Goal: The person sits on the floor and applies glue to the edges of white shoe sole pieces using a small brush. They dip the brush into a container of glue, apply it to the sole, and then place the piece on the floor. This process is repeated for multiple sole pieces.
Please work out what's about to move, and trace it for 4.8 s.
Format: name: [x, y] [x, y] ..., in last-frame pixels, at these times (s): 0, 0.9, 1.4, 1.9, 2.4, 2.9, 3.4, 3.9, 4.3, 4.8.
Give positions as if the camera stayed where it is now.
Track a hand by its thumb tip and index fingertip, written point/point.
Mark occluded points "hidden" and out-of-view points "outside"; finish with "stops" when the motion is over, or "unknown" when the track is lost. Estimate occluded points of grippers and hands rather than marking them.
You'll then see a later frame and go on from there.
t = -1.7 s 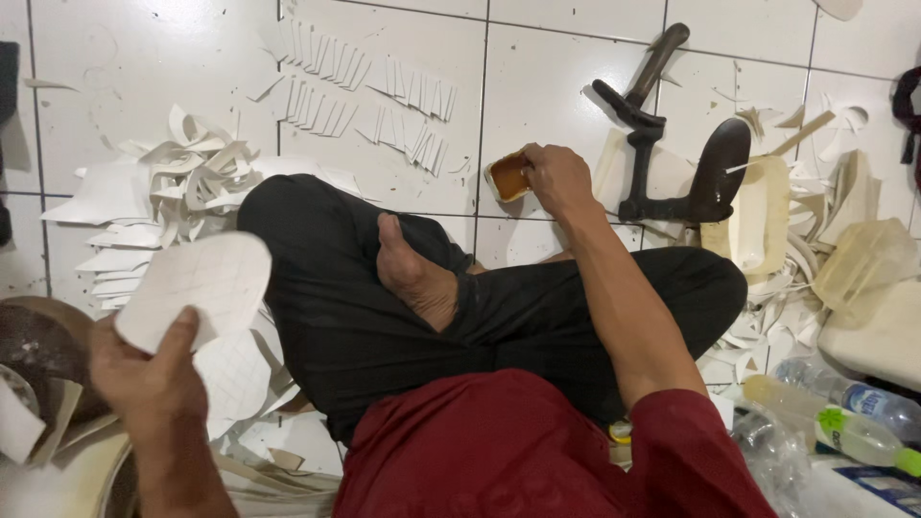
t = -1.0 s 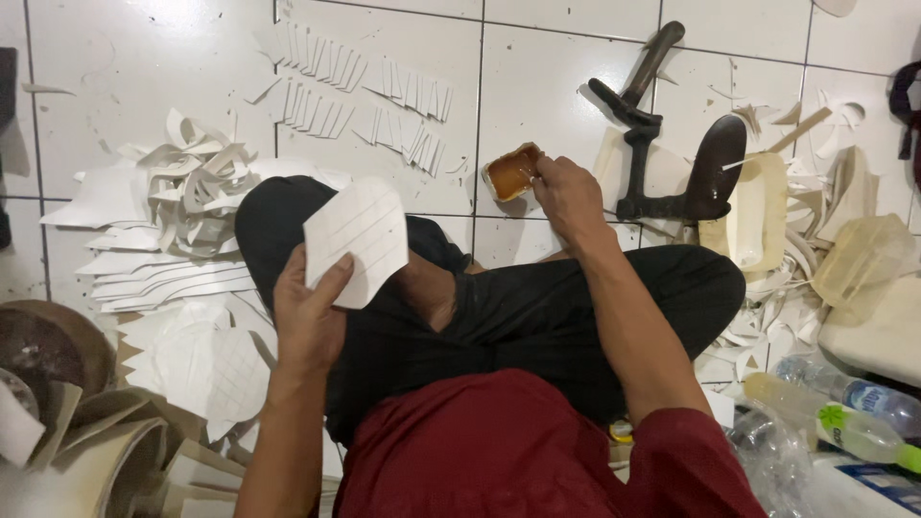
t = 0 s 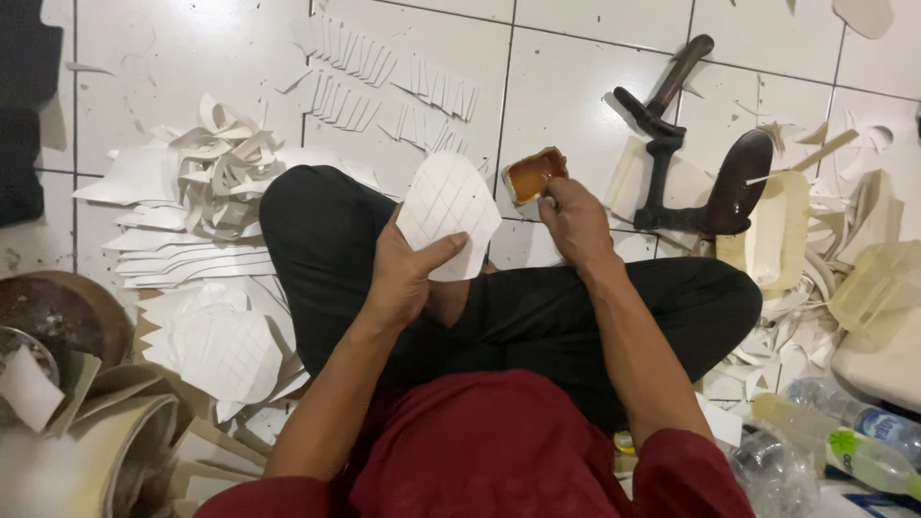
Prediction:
white sole piece with grid lines: [448, 214] [474, 202] [490, 197] [480, 199] [484, 199] [494, 201] [500, 200] [501, 199] [491, 193] [462, 184]
small glue brush: [547, 199] [557, 197] [581, 194] [551, 195] [550, 211] [530, 230] [534, 226] [541, 223] [521, 251] [540, 217]
left hand: [474, 238]/[437, 207] [473, 224]/[454, 207] [511, 210]/[492, 200] [502, 215]/[479, 204] [501, 207]/[482, 201] [511, 210]/[494, 203] [524, 213]/[505, 208] [520, 215]/[502, 206] [510, 202]/[491, 193] [459, 197]/[438, 195]
right hand: [541, 202]/[544, 197] [562, 199]/[567, 191] [583, 199]/[590, 194] [550, 200]/[552, 191] [549, 218]/[556, 207] [532, 238]/[538, 231] [532, 232]/[538, 226] [543, 227]/[545, 222] [526, 256]/[526, 250] [523, 249]/[524, 238]

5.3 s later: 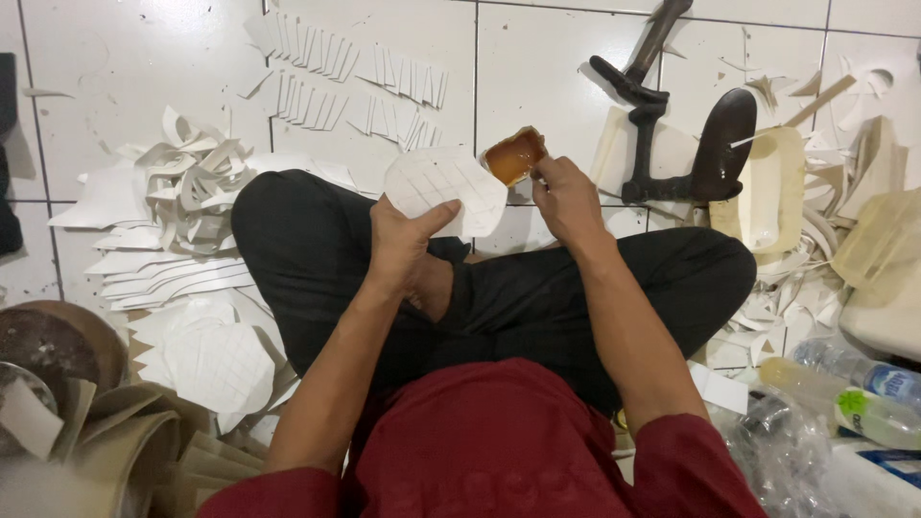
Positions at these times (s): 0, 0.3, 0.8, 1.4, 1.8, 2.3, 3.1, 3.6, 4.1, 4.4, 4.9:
white sole piece with grid lines: [445, 191] [450, 189] [456, 193] [454, 191] [441, 181] [453, 187] [460, 182] [462, 177] stops
small glue brush: [534, 174] [531, 183] [510, 225] [506, 228] hidden hidden [537, 157] [529, 183] [534, 174] [518, 193] [505, 205]
left hand: [470, 205]/[437, 184] [448, 206]/[422, 190] [457, 214]/[440, 190] [462, 200]/[441, 178] [434, 205]/[429, 202] [453, 209]/[429, 178] [461, 204]/[445, 185] [453, 200]/[440, 182] [464, 198]/[449, 181] stops
right hand: [535, 183]/[534, 176] [535, 193]/[537, 182] [518, 233]/[518, 227] [510, 238]/[506, 236] [528, 209]/[527, 199] [535, 154]/[530, 152] [543, 158]/[540, 153] [531, 197]/[529, 186] [539, 182]/[539, 176] [525, 200]/[522, 197] [512, 214]/[510, 212]

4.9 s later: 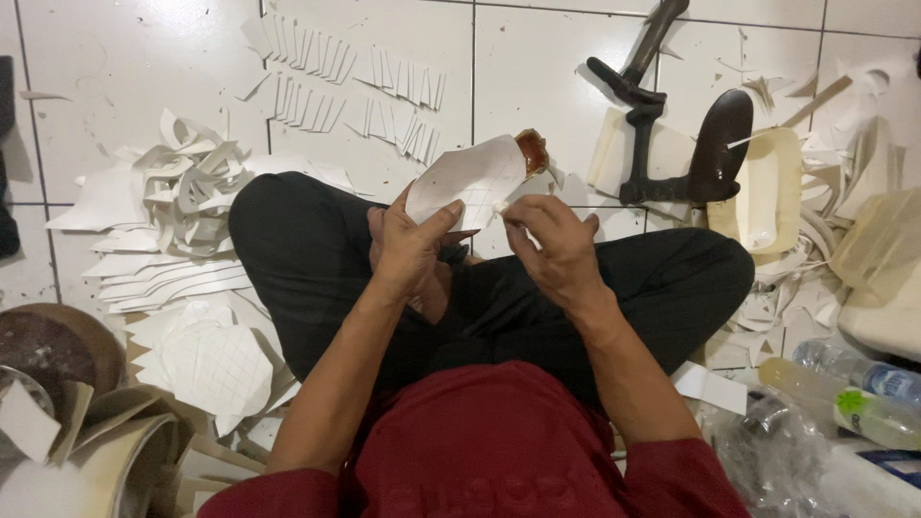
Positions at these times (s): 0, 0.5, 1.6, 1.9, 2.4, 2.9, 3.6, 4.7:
white sole piece with grid lines: [466, 183] [468, 179] [500, 97] [529, 74] [542, 51] stops
small glue brush: [502, 209] [504, 214] [597, 174] [595, 168] [560, 173] [533, 160] [540, 177] [540, 175]
left hand: [461, 202]/[446, 184] [468, 200]/[450, 184] [502, 94]/[492, 86] [533, 63]/[521, 47] [490, 87]/[479, 57] [330, 204]/[320, 181] [348, 202]/[339, 183] [347, 204]/[337, 186]
right hand: [510, 218]/[507, 216] [506, 224]/[501, 221] [594, 175]/[599, 168] [592, 169]/[597, 164] [559, 178]/[560, 169] [537, 167]/[535, 161] [541, 184]/[543, 176] [539, 179]/[549, 168]

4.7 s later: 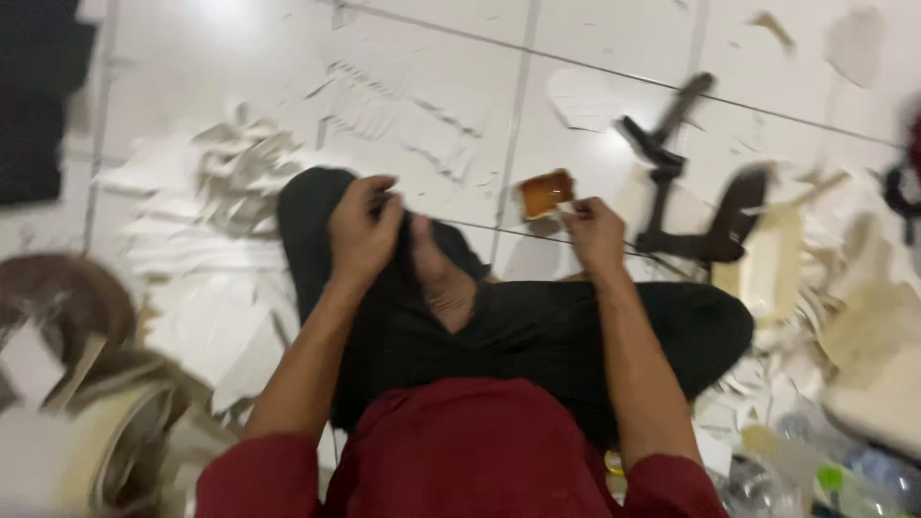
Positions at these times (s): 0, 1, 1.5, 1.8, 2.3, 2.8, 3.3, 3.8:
white sole piece with grid lines: [230, 353] [230, 353] [230, 353] [230, 353] [235, 338] [245, 337] [243, 333] [249, 337]
small glue brush: [567, 209] [570, 204] [569, 192] [562, 191] [570, 198] [568, 217] [556, 225] [581, 216]
left hand: [397, 198]/[392, 180] [233, 270]/[208, 257] [226, 335]/[179, 333] [225, 337]/[171, 333] [234, 330]/[189, 337] [220, 335]/[195, 328] [249, 335]/[200, 338] [227, 333]/[209, 337]
right hand: [566, 213]/[576, 204] [573, 207]/[577, 204] [569, 195]/[570, 195] [565, 192]/[567, 196] [574, 203]/[577, 205] [565, 220]/[565, 221] [555, 229]/[559, 232] [583, 223]/[583, 221]

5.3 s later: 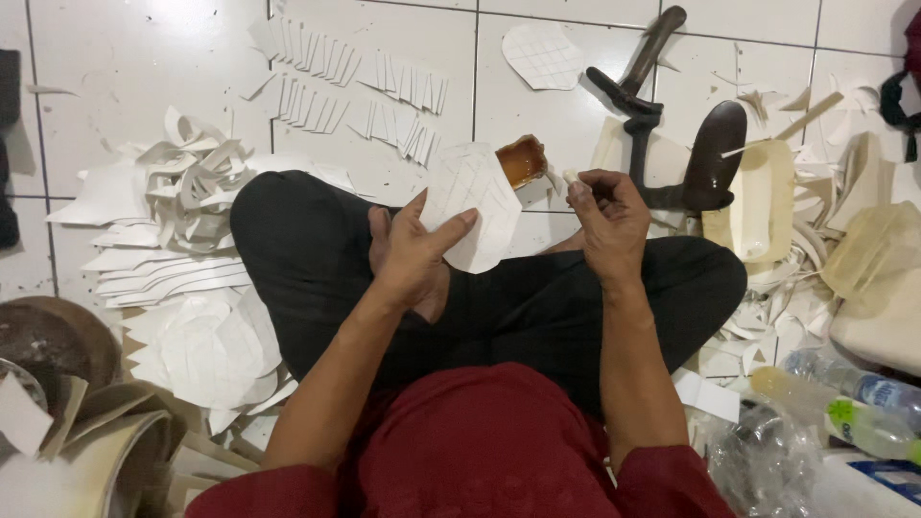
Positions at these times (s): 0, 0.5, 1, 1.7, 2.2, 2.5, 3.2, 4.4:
white sole piece with grid lines: [471, 206] [465, 191] [479, 189] [487, 188] [488, 189] [490, 188] [486, 183] [424, 166]
small glue brush: [574, 181] [558, 180] [559, 190] [525, 216] [526, 212] [534, 200] [522, 211] [546, 184]
left hand: [470, 215]/[457, 195] [457, 216]/[424, 186] [491, 212]/[462, 179] [496, 209]/[481, 174] [492, 211]/[481, 179] [494, 210]/[483, 177] [490, 204]/[477, 172] [437, 178]/[414, 159]
right hand: [575, 185]/[583, 176] [567, 187]/[574, 181] [562, 199]/[570, 190] [528, 222]/[534, 216] [527, 219]/[531, 213] [541, 204]/[543, 200] [527, 219]/[526, 214] [548, 192]/[549, 187]

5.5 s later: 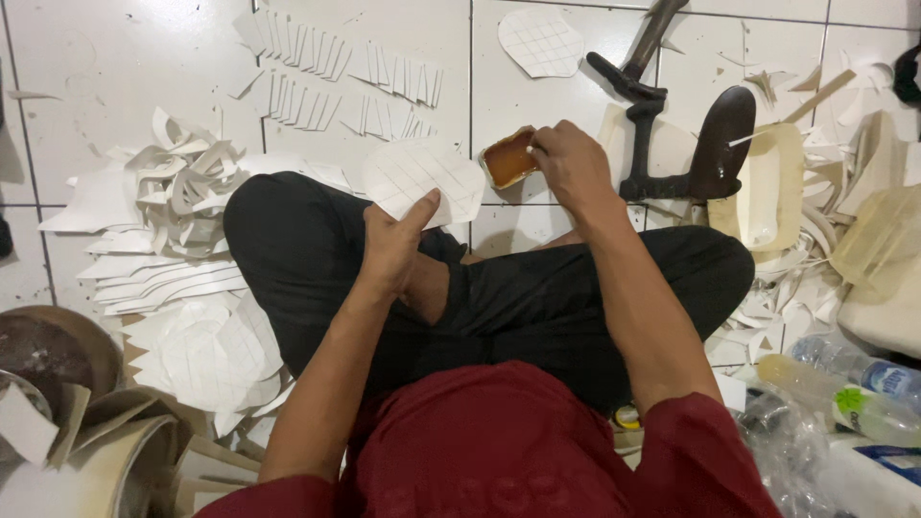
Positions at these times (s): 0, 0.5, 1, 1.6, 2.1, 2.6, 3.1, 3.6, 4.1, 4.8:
white sole piece with grid lines: [424, 181] [437, 179] [439, 178] [439, 179] [417, 170] [437, 184] [448, 194] [462, 201] [459, 201] [459, 190]
small glue brush: [531, 150] [516, 190] [496, 217] [493, 221] [520, 185] [538, 160] [524, 174] [510, 186] [496, 221] [494, 237]
left hand: [441, 188]/[434, 186] [440, 192]/[412, 179] [439, 189]/[422, 175] [436, 193]/[421, 180] [415, 174]/[412, 168] [443, 214]/[419, 193] [457, 202]/[441, 187] [465, 214]/[450, 183] [458, 210]/[445, 190] [455, 205]/[439, 189]
right hand: [534, 151]/[537, 148] [519, 199]/[520, 188] [500, 223]/[500, 219] [500, 227]/[499, 223] [521, 204]/[520, 197] [541, 164]/[543, 158] [531, 183]/[531, 171] [514, 197]/[513, 187] [504, 229]/[500, 225] [504, 245]/[500, 239]

